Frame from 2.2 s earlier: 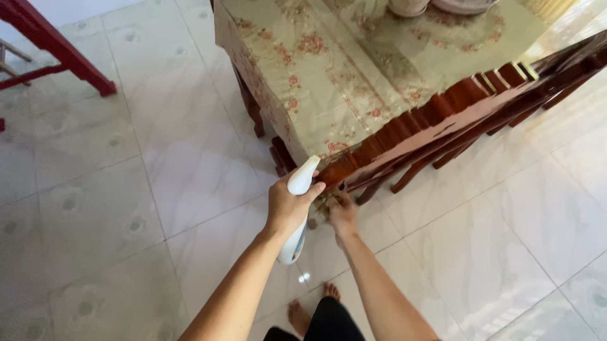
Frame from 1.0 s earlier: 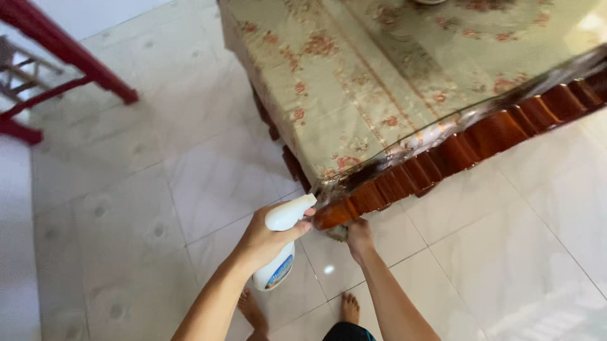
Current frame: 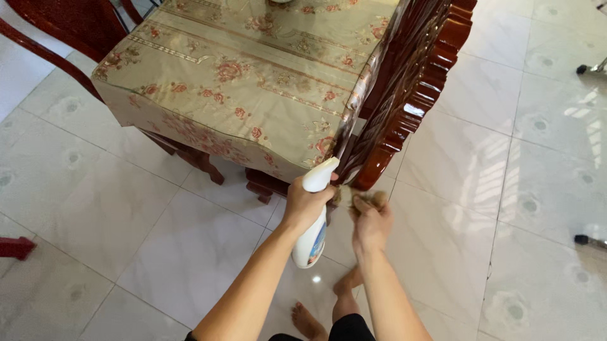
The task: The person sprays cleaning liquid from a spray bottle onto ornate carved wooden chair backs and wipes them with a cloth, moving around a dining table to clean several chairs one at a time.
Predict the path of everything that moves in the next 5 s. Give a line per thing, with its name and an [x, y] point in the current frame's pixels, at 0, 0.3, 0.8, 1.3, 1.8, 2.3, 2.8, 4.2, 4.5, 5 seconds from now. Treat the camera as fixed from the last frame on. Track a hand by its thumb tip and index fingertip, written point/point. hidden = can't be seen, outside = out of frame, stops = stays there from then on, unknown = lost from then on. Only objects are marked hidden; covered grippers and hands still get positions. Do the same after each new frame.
white spray bottle: [313, 216] [304, 217] [309, 215] [299, 220] [332, 223] [381, 208] [430, 158] [426, 59] [430, 54] [432, 43]
brownish wiping cloth: [358, 199] [357, 198] [337, 200] [346, 203] [398, 146] [420, 79] [429, 37] [375, 52] [363, 70] [372, 62]
left hand: [332, 188]/[335, 176] [323, 189]/[327, 178] [330, 190]/[332, 183] [319, 199]/[322, 188] [346, 202]/[347, 191] [395, 175]/[387, 155] [436, 124]/[421, 118] [420, 50]/[414, 44] [423, 48]/[413, 39] [423, 41]/[411, 28]
right hand: [359, 196]/[365, 190] [371, 207]/[371, 198] [355, 184]/[344, 181] [358, 187]/[347, 181] [418, 141]/[413, 134] [410, 103]/[412, 73] [429, 66]/[426, 33] [383, 42]/[368, 49] [360, 57]/[356, 67] [373, 55]/[361, 63]

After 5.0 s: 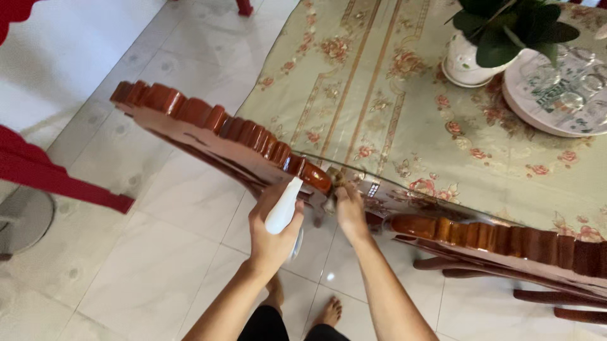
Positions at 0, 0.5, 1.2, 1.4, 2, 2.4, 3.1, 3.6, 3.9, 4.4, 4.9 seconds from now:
white spray bottle: [285, 213] [283, 199] [286, 197] [285, 198] [284, 205] [287, 198] [259, 211] [222, 215] [247, 212] [268, 202] [274, 192]
brownish wiping cloth: [335, 187] [332, 196] [331, 198] [322, 200] [318, 212] [328, 205] [340, 178] [310, 164] [315, 172] [312, 179] [313, 171]
left hand: [296, 207]/[293, 179] [288, 192]/[292, 164] [293, 191]/[295, 168] [294, 193]/[294, 172] [291, 195]/[295, 175] [295, 195]/[297, 168] [268, 218]/[265, 174] [242, 207]/[237, 174] [266, 203]/[263, 180] [282, 194]/[278, 175] [288, 190]/[281, 166]
right hand: [339, 184]/[335, 174] [336, 177]/[329, 179] [342, 194]/[338, 189] [340, 191]/[328, 184] [327, 184]/[314, 180] [336, 196]/[323, 179] [334, 194]/[343, 168] [306, 186]/[314, 148] [314, 197]/[314, 163] [319, 186]/[319, 155] [320, 191]/[318, 153]

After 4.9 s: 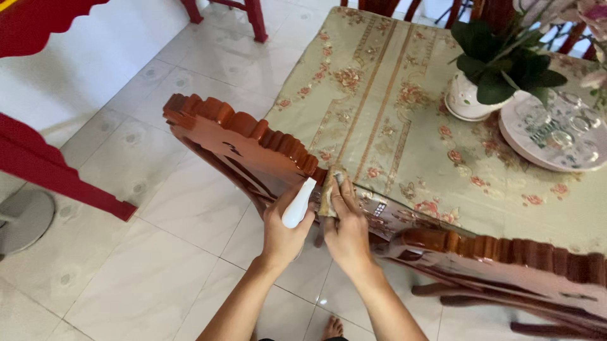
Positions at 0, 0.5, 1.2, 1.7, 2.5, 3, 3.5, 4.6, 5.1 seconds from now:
white spray bottle: [298, 207] [268, 199] [241, 191] [213, 206] [152, 194] [144, 171] [169, 154] [131, 154] [115, 159]
brownish wiping cloth: [332, 189] [336, 181] [287, 137] [282, 156] [234, 131] [229, 109] [164, 79] [197, 118] [197, 105]
left hand: [310, 206]/[305, 183] [283, 187]/[274, 168] [260, 177]/[245, 156] [228, 186]/[227, 170] [169, 164]/[169, 147] [163, 139]/[153, 112] [179, 121]/[182, 107] [152, 126]/[164, 116] [135, 133]/[144, 122]
right hand: [337, 209]/[337, 173] [330, 187]/[332, 164] [287, 163]/[297, 129] [273, 160]/[278, 132] [224, 151]/[221, 107] [211, 136]/[216, 104] [154, 121]/[158, 79] [175, 138]/[188, 110] [172, 147]/[188, 121]

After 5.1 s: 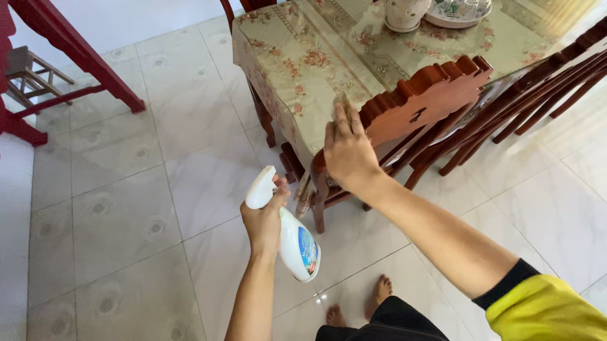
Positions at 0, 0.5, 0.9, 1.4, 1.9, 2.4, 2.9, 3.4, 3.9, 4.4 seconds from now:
white spray bottle: [287, 229] [287, 230] [330, 209] [462, 121] [465, 105] [529, 174] [560, 325] outside outside outside
brownish wiping cloth: [341, 106] [307, 163] [431, 179] [478, 63] [443, 71] [451, 137] [513, 250] [525, 339] outside [459, 321]
carved wooden chair: [398, 142] [398, 142] [398, 142] [404, 128] [426, 117] [477, 166] [534, 253] [501, 271] [473, 261] [471, 252]
left hand: [285, 190]/[278, 177] [283, 192]/[275, 179] [328, 172]/[320, 157] [485, 107]/[474, 94] [468, 70]/[455, 62] [519, 148]/[517, 132] [547, 319]/[515, 323] outside outside outside
right hand: [340, 162]/[337, 128] [314, 197]/[310, 171] [439, 163]/[428, 159] [482, 74]/[467, 58] [452, 69]/[439, 64] [469, 137]/[447, 145] [535, 247]/[512, 253] [557, 338]/outside [550, 332]/outside [504, 328]/[449, 331]

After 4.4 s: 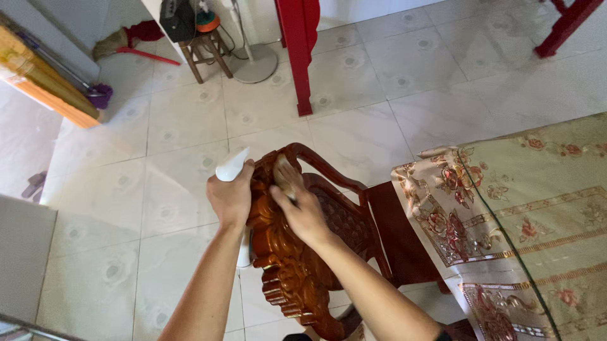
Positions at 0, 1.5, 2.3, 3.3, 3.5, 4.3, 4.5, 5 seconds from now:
white spray bottle: [233, 180] [217, 177] [215, 179] [219, 167] [219, 167] [226, 183] [226, 187] [228, 189]
brownish wiping cloth: [284, 174] [275, 151] [319, 168] [290, 170] [308, 172] [264, 175] [287, 165] [281, 184]
carved wooden chair: [327, 232] [303, 218] [308, 209] [308, 217] [310, 220] [307, 231] [304, 238] [310, 242]
left hand: [247, 161]/[244, 167] [237, 168]/[234, 185] [237, 168]/[227, 179] [238, 156]/[233, 169] [236, 156]/[233, 174] [240, 172]/[241, 177] [240, 178]/[241, 178] [241, 182]/[239, 182]
right hand: [271, 201]/[280, 171] [281, 158]/[274, 157] [318, 161]/[316, 165] [295, 181]/[294, 165] [305, 183]/[303, 178] [266, 200]/[266, 165] [284, 183]/[290, 165] [279, 209]/[282, 186]

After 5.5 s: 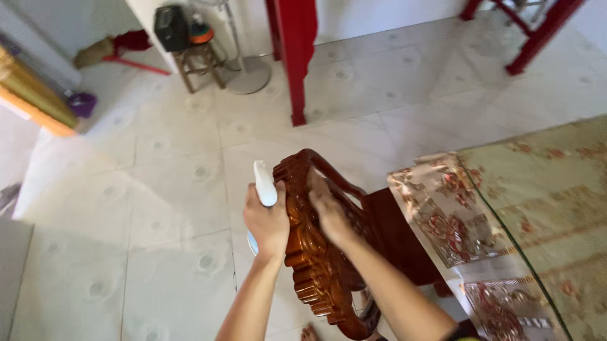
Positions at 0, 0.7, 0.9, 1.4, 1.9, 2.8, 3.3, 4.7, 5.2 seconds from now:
white spray bottle: [264, 191] [251, 184] [247, 184] [247, 186] [279, 168] [310, 180] [301, 186] [263, 233] [266, 231]
brownish wiping cloth: [316, 183] [331, 187] [312, 178] [364, 222] [349, 209] [363, 194] [361, 232] [327, 233] [321, 241]
carved wooden chair: [337, 242] [336, 215] [333, 214] [342, 207] [364, 201] [391, 223] [377, 240] [339, 247] [339, 246]
left hand: [280, 184]/[271, 191] [265, 177]/[261, 192] [262, 178]/[258, 193] [264, 178]/[258, 192] [295, 159]/[288, 176] [326, 171]/[327, 181] [318, 177]/[318, 190] [281, 217]/[272, 209] [282, 218]/[270, 207]
right hand: [317, 201]/[321, 185] [326, 180]/[323, 174] [313, 179]/[305, 177] [358, 201]/[357, 199] [347, 196]/[345, 210] [366, 207]/[358, 177] [362, 249]/[359, 217] [318, 249]/[321, 224] [312, 250]/[317, 225]

